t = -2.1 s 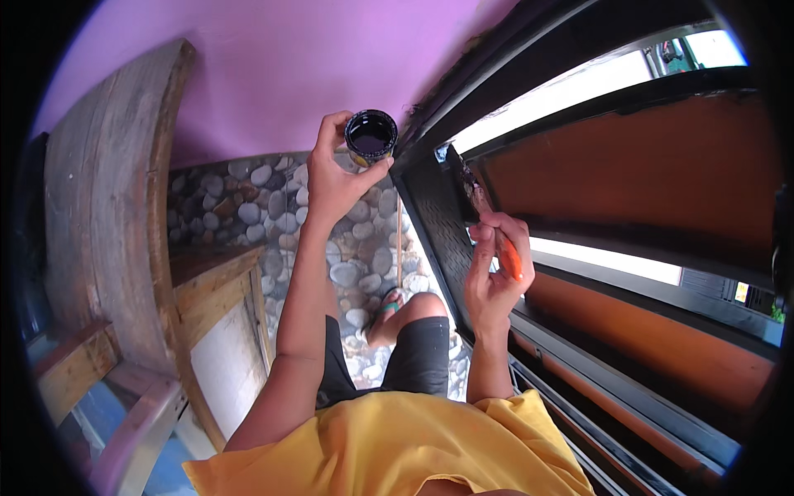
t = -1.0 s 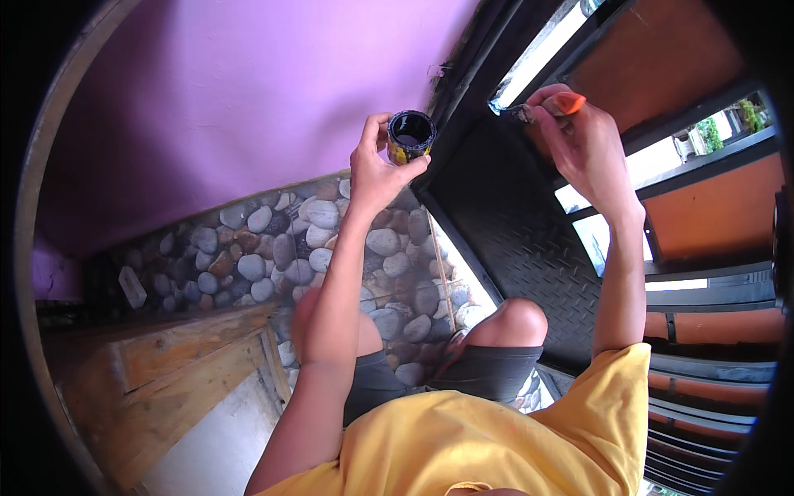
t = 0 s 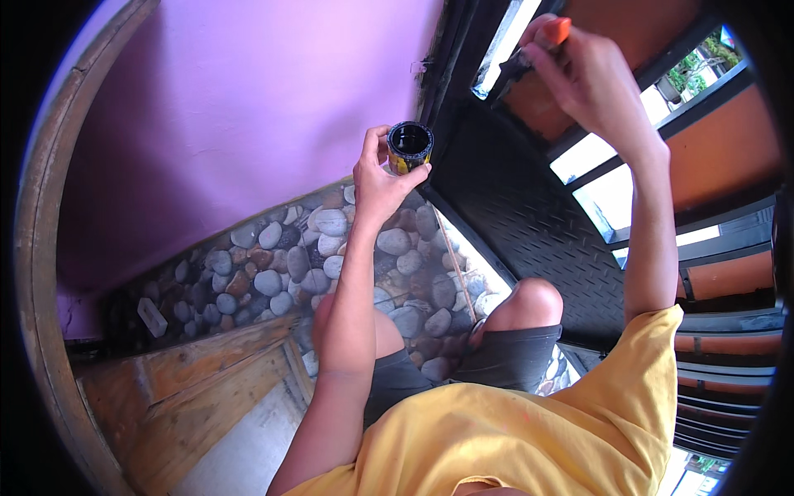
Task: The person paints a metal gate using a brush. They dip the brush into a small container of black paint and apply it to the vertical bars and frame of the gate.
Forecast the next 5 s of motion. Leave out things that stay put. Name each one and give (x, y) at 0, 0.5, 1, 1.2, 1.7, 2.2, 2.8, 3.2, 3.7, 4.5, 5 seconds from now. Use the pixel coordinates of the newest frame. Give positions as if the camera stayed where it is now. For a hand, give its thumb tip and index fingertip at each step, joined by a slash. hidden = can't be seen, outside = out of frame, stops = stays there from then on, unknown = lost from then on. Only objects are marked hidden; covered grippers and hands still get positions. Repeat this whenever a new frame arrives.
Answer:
small can of black paint: (409, 146) (408, 151) (406, 152) (408, 156) (403, 157) (403, 159) (417, 163) (441, 183) (433, 175) (437, 171) (438, 171)
paintbrush with orange-tipped handle: (527, 56) outside hidden outside outside (526, 74) (620, 44) (498, 129) (518, 131) (532, 173) (547, 173)
left hand: (425, 164)/(394, 131) (426, 168)/(399, 137) (424, 169)/(397, 138) (426, 174)/(398, 142) (423, 174)/(396, 144) (422, 176)/(394, 145) (433, 181)/(408, 145) (452, 209)/(439, 159) (448, 201)/(435, 155) (450, 196)/(432, 153) (450, 191)/(429, 151)
right hand: (534, 50)/(539, 50) outside unknown

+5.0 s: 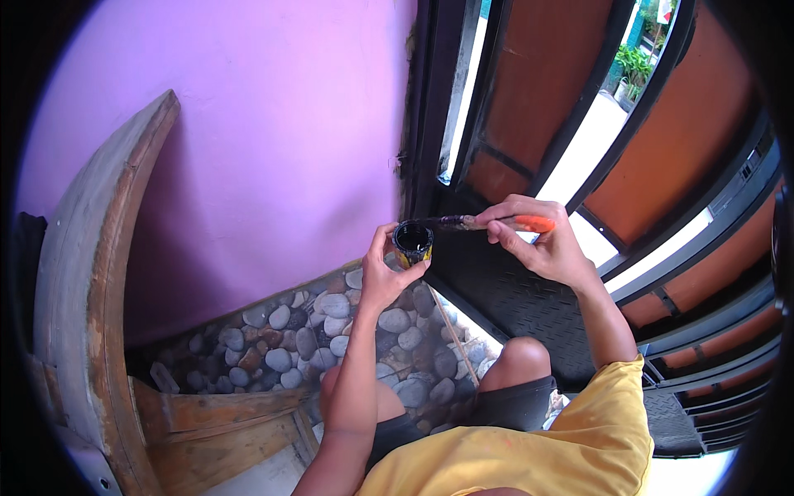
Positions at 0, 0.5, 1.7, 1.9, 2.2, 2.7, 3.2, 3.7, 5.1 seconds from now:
paintbrush with orange-tipped handle: (486, 223) (542, 149) (515, 178) (511, 191) (502, 200) (509, 176) (506, 174) (500, 204) (489, 184)
right hand: (493, 230)/(482, 220) (540, 147)/(537, 140) (511, 179)/(509, 168) (511, 196)/(505, 186) (502, 208)/(495, 195) (508, 187)/(499, 172) (503, 179)/(497, 164) (498, 207)/(492, 196) (482, 189)/(484, 183)

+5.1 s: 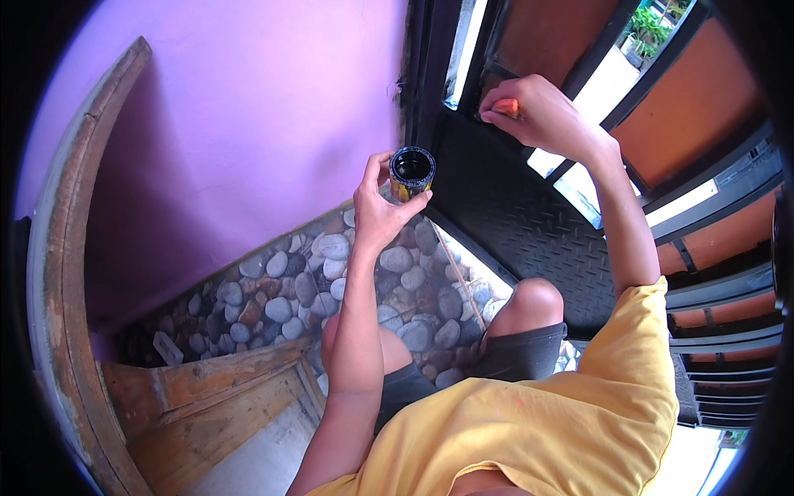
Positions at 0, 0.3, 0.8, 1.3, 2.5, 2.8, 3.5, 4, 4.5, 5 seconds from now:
small can of black paint: (412, 172) (411, 172) (408, 173) (408, 172) (405, 171) (391, 169) (400, 170) stops
paintbrush with orange-tipped handle: (499, 110) (501, 96) (500, 106) (521, 119) (489, 101) (504, 90) (500, 93) (523, 85) (503, 93) (528, 78)
left hand: (424, 191)/(397, 156) (426, 192)/(398, 156) (424, 192)/(394, 156) (422, 191)/(393, 154) (420, 189)/(391, 154) (408, 187)/(378, 154) (416, 189)/(386, 154) stops
right hand: (490, 115)/(492, 109) (484, 100)/(490, 97) (488, 111)/(491, 106) (503, 120)/(506, 115) (465, 84)/(494, 98) (484, 76)/(509, 94) (480, 92)/(502, 100) (503, 76)/(525, 89) (500, 86)/(526, 84) (510, 75)/(537, 69)

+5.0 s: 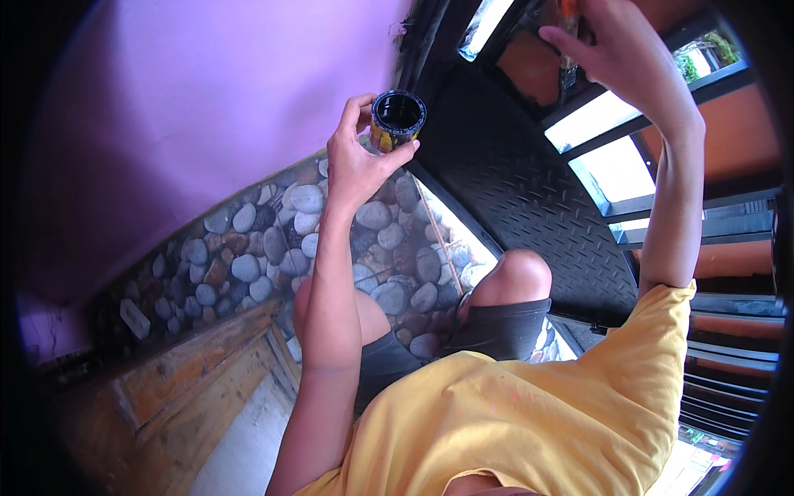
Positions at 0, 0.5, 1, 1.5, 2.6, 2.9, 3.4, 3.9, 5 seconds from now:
small can of black paint: (397, 120) (397, 121) (395, 122) (396, 122) (390, 126) (406, 129) (413, 129) (399, 129) (400, 128)
paintbrush with orange-tipped handle: (568, 47) (580, 38) (595, 35) (612, 34) (580, 15) outside (630, 1) (578, 30) (680, 30)
left hand: (413, 142)/(380, 100) (413, 143)/(380, 100) (411, 144)/(380, 101) (412, 143)/(382, 102) (408, 148)/(378, 109) (421, 150)/(391, 108) (426, 151)/(400, 107) (412, 151)/(384, 109) (416, 149)/(387, 107)
right hand: (549, 38)/(580, 41) (566, 32)/(604, 43) (580, 25)/(618, 35) (596, 16)/(638, 33) (559, 8)/(603, 22) outside outside (559, 30)/(574, 18) (659, 27)/(673, 28)

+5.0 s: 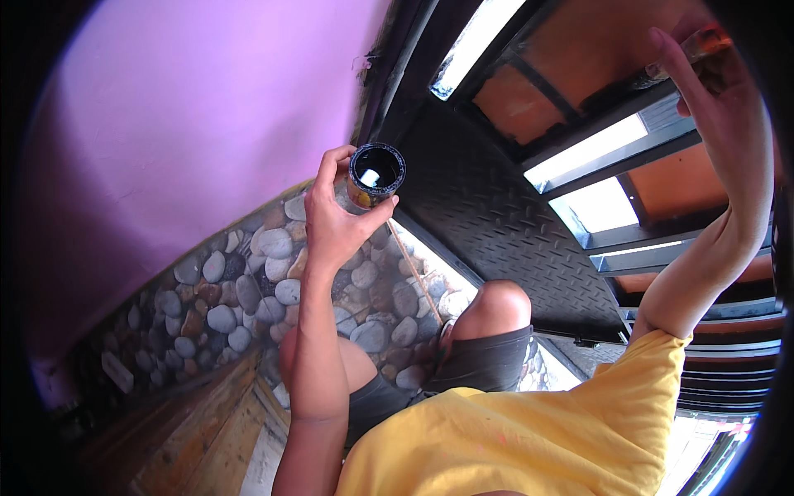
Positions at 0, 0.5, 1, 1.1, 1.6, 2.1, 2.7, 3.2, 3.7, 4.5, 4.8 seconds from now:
paintbrush with orange-tipped handle: (676, 62) (751, 125) (692, 177) (748, 175) (619, 222) (546, 239) (582, 213) (551, 231) (564, 216) (614, 187) (592, 200)
right hand: (655, 61)/(667, 58) (742, 126)/(743, 115) (676, 172)/(691, 142) (731, 175)/(757, 151) (609, 239)/(614, 206) (537, 244)/(534, 221) (570, 216)/(576, 195) (538, 234)/(538, 213) (556, 218)/(555, 199) (604, 213)/(610, 181) (584, 219)/(595, 188)

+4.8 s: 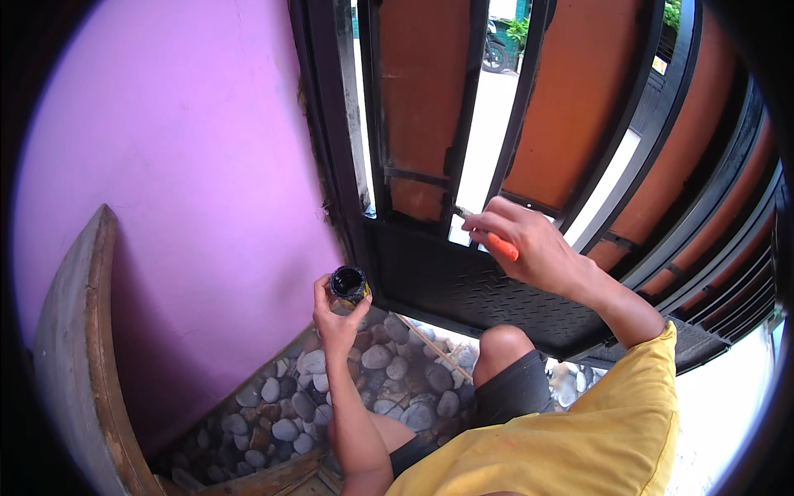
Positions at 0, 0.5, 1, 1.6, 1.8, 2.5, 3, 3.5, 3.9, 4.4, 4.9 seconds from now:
paintbrush with orange-tipped handle: (484, 232) (510, 205) (562, 100) (520, 108) (569, 7) (548, 32) (499, 102) (478, 14) outside outside (517, 3)
right hand: (492, 248)/(474, 224) (504, 216)/(496, 196) (543, 111)/(541, 80) (512, 123)/(500, 106) (542, 25)/outside (544, 44)/(526, 15) (489, 107)/(499, 107) (512, 39)/(468, 1) outside outside outside

